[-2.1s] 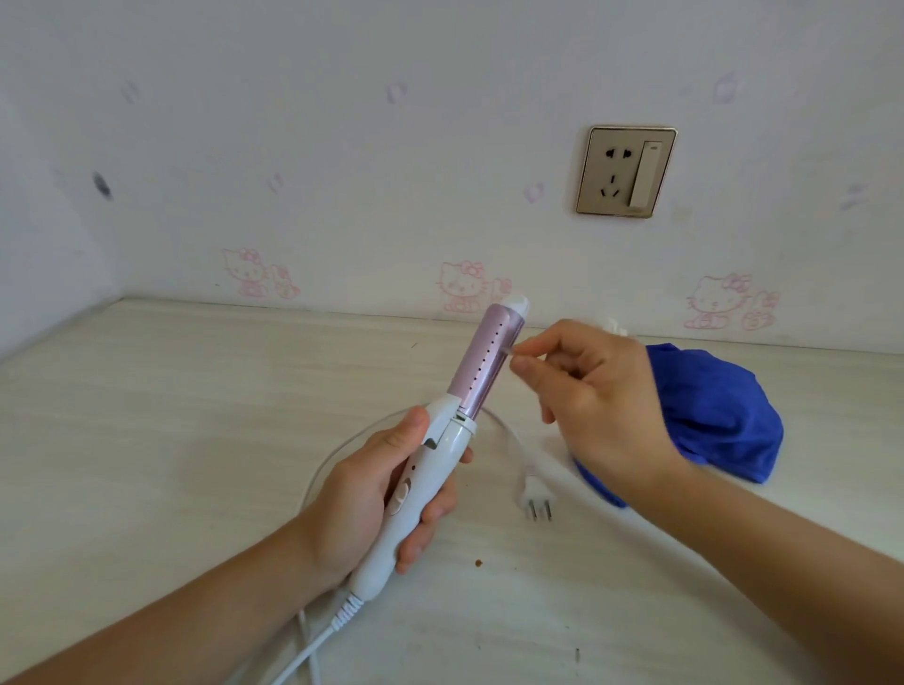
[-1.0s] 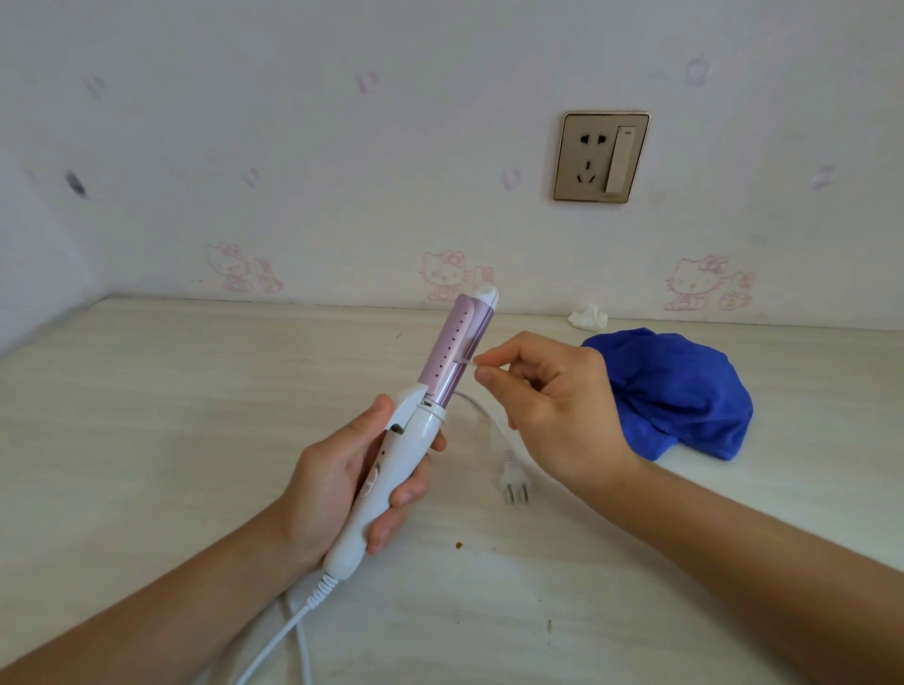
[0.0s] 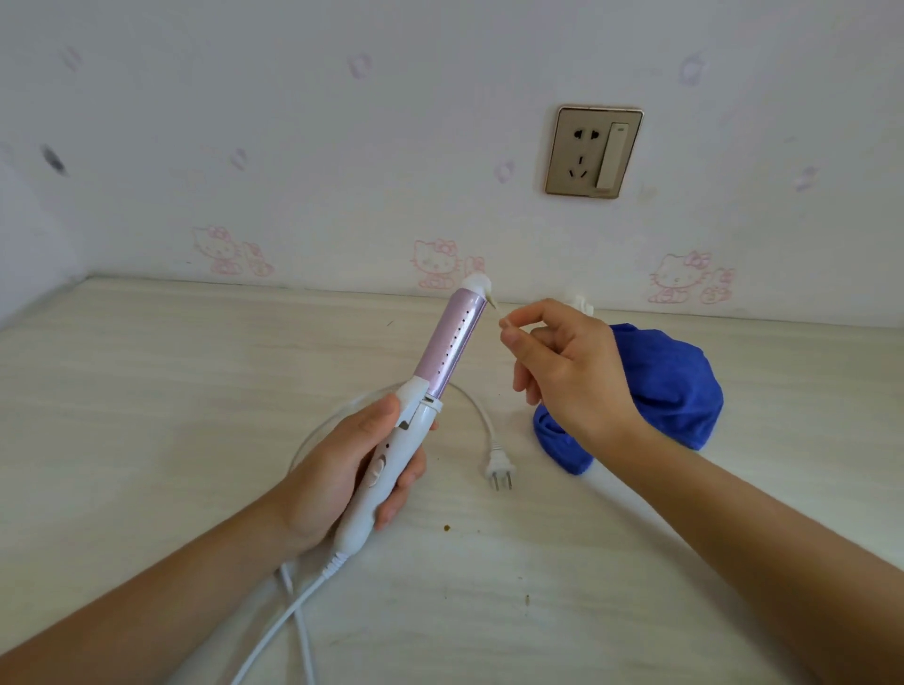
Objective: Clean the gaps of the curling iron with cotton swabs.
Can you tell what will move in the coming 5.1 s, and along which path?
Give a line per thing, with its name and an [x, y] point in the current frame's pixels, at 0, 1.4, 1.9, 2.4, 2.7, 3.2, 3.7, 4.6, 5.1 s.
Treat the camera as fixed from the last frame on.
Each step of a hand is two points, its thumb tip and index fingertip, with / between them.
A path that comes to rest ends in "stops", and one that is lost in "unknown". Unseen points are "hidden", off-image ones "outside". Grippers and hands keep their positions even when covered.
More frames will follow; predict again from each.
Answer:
white and pink curling iron with cord: [414, 415] [407, 467] [435, 435] [427, 464] [464, 479] [459, 480] [455, 473] [456, 473] [461, 489]
cotton swab: [499, 311] [669, 544] [677, 570] [691, 614] stops
cotton swab: hidden hidden [736, 573] [736, 573] [745, 571] [735, 567] [591, 532] [496, 542] [469, 556]
left hand: [395, 393]/[431, 432] [381, 439]/[449, 489] [401, 405]/[496, 451] [387, 431]/[477, 486] [438, 447]/[516, 502] [429, 449]/[507, 502] [422, 443]/[502, 494] [425, 443]/[500, 497] [437, 452]/[503, 521]
right hand: [510, 330]/[507, 335] [702, 532]/[699, 547] [518, 563]/[515, 489] [668, 553]/[650, 529] [688, 538]/[685, 551] [690, 537]/[691, 553] [619, 509]/[604, 510] [524, 522]/[505, 516] [508, 525]/[485, 519]

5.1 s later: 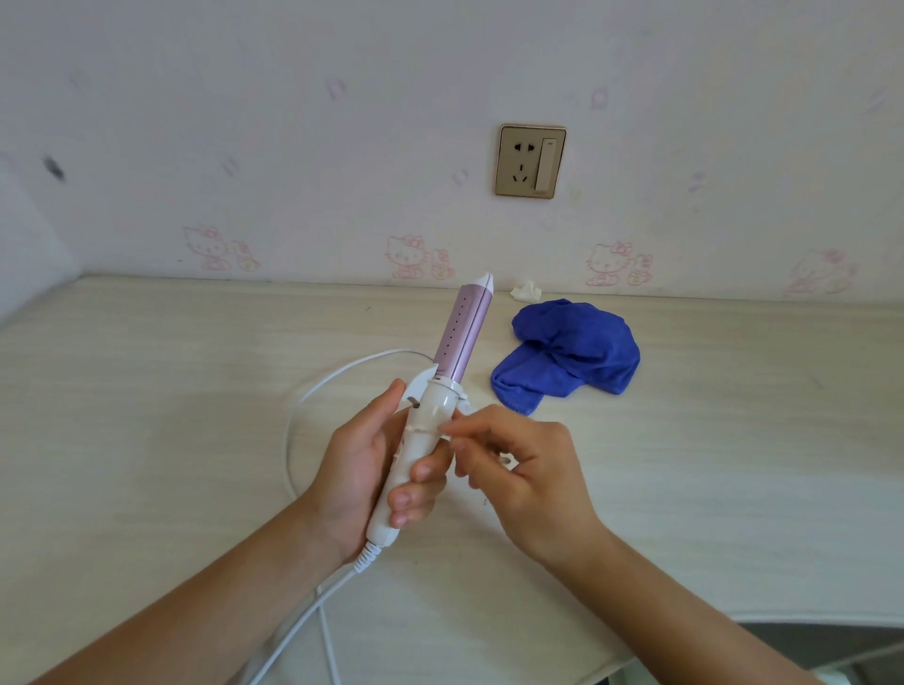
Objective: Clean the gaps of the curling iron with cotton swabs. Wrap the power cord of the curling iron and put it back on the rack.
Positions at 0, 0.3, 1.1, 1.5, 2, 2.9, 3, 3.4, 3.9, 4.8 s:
white and pink curling iron with cord: [431, 407] [435, 411] [434, 372] [391, 311] [396, 429] [397, 427] [402, 435] [378, 352] [396, 476] [347, 369]
cotton swab: [435, 431] [471, 402] [583, 442] [625, 457] stops
left hand: [412, 381]/[462, 427] [413, 386]/[468, 430] [409, 349]/[459, 396] [372, 299]/[404, 335] [382, 486]/[395, 452] [375, 453]/[381, 423] [360, 466]/[381, 436] [331, 401]/[359, 357] [346, 496]/[395, 456] [292, 410]/[333, 398]
right hand: [466, 434]/[449, 429] [487, 420]/[473, 415] [511, 444]/[509, 404] [320, 539]/[289, 531] [500, 386]/[508, 417] [430, 414]/[430, 431] [457, 370]/[461, 381] [449, 436]/[480, 476] [496, 327]/[512, 346] [453, 401]/[486, 455]

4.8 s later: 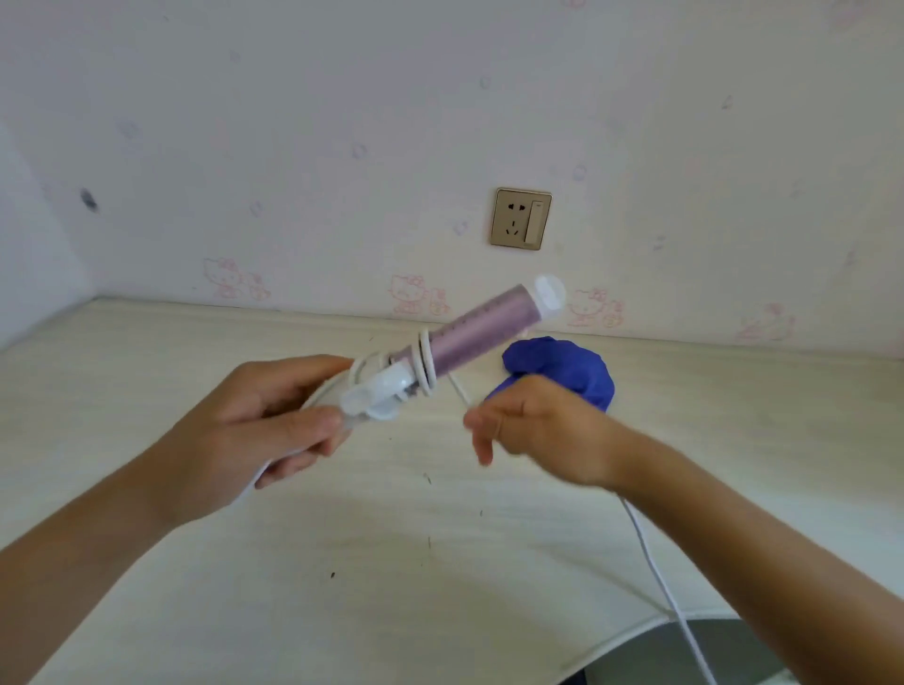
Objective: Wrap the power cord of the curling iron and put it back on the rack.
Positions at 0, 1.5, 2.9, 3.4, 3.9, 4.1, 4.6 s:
white and pink curling iron with cord: [384, 384] [460, 484] [674, 510] [688, 525] [707, 540] [721, 496] outside
left hand: [341, 415]/[371, 407] [414, 499]/[441, 504] [519, 561]/[502, 484] [510, 565]/[493, 497] [508, 565]/[482, 501] [512, 559]/[493, 497] outside/[858, 485]
right hand: [464, 415]/[490, 461] [535, 402]/[558, 421] [660, 525]/[675, 524] [657, 528]/[673, 518] [666, 551]/[679, 555] [693, 505]/[708, 511] outside

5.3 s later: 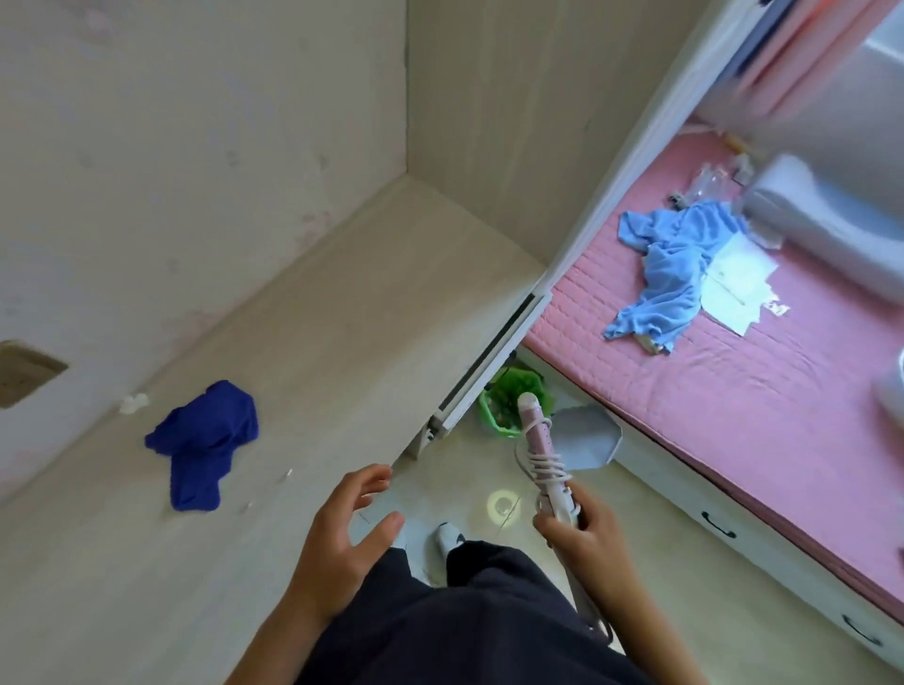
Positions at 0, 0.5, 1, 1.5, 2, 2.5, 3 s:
white and pink curling iron with cord: [559, 501] [710, 582] outside outside outside outside outside
left hand: [401, 514]/[397, 472] [566, 481]/[565, 441] [857, 543]/[856, 517] outside outside outside outside
right hand: [540, 526]/[547, 521] [680, 587]/[684, 582] outside outside outside outside outside

